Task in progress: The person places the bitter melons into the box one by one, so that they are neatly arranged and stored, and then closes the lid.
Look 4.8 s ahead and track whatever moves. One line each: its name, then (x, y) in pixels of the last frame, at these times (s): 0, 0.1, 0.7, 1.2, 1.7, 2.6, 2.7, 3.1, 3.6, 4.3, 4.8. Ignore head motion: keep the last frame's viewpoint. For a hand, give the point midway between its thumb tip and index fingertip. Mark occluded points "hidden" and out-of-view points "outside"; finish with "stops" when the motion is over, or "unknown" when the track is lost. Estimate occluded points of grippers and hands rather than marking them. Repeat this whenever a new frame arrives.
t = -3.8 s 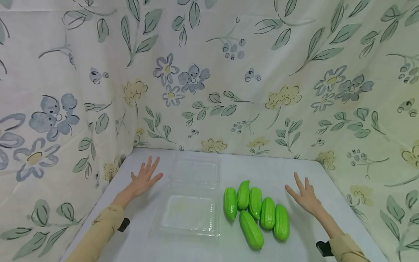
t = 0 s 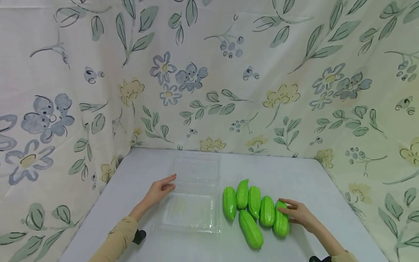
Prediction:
green bitter melon: (282, 219) (282, 218) (282, 208) (278, 202) (269, 201) (251, 199) (248, 199) (238, 200) (226, 200) (207, 200) (193, 202)
right hand: (280, 206) (281, 205) (284, 196) (283, 191) (273, 188) (254, 186) (252, 186) (242, 186) (229, 186) (210, 187) (195, 190)

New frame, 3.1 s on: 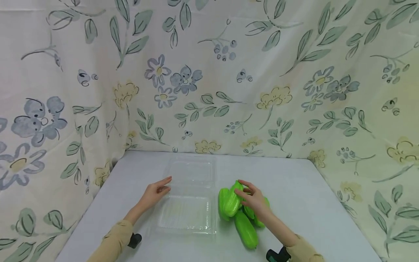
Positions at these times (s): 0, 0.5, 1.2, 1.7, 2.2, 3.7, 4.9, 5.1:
green bitter melon: (233, 200) (221, 200) (202, 201) (187, 204) (179, 208) (167, 210) stops
right hand: (237, 187) (224, 187) (205, 188) (191, 192) (180, 196) (169, 201) stops

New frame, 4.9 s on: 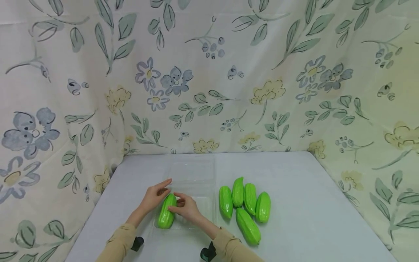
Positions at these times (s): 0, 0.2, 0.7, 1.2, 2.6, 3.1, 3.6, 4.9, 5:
right hand: (170, 202) (171, 202) (176, 197) (181, 193) (220, 184) (240, 183) (257, 178) (262, 197) (262, 198)

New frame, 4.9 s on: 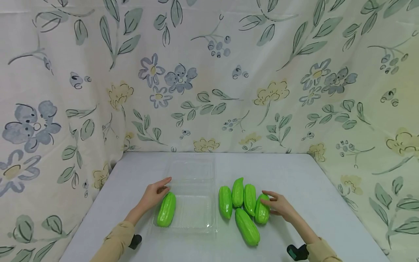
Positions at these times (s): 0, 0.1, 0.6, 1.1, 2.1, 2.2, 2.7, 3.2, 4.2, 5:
green bitter melon: (262, 209) (262, 209) (262, 209) (262, 209) (263, 206) (263, 205) (265, 198) (261, 196) (251, 194) (239, 193)
right hand: (262, 198) (262, 199) (262, 199) (262, 199) (265, 196) (266, 194) (269, 188) (266, 186) (255, 183) (244, 183)

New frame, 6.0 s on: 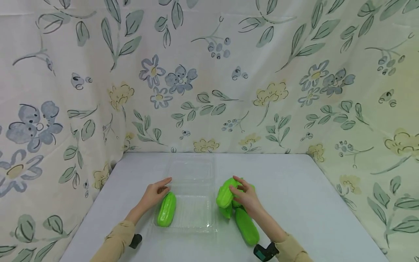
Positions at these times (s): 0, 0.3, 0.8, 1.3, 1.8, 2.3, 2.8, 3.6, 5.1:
green bitter melon: (227, 193) (223, 192) (212, 195) (204, 196) (197, 197) (193, 198) (188, 200) (184, 206) (181, 211)
right hand: (231, 182) (227, 182) (217, 184) (208, 186) (200, 186) (196, 187) (191, 189) (185, 195) (179, 200)

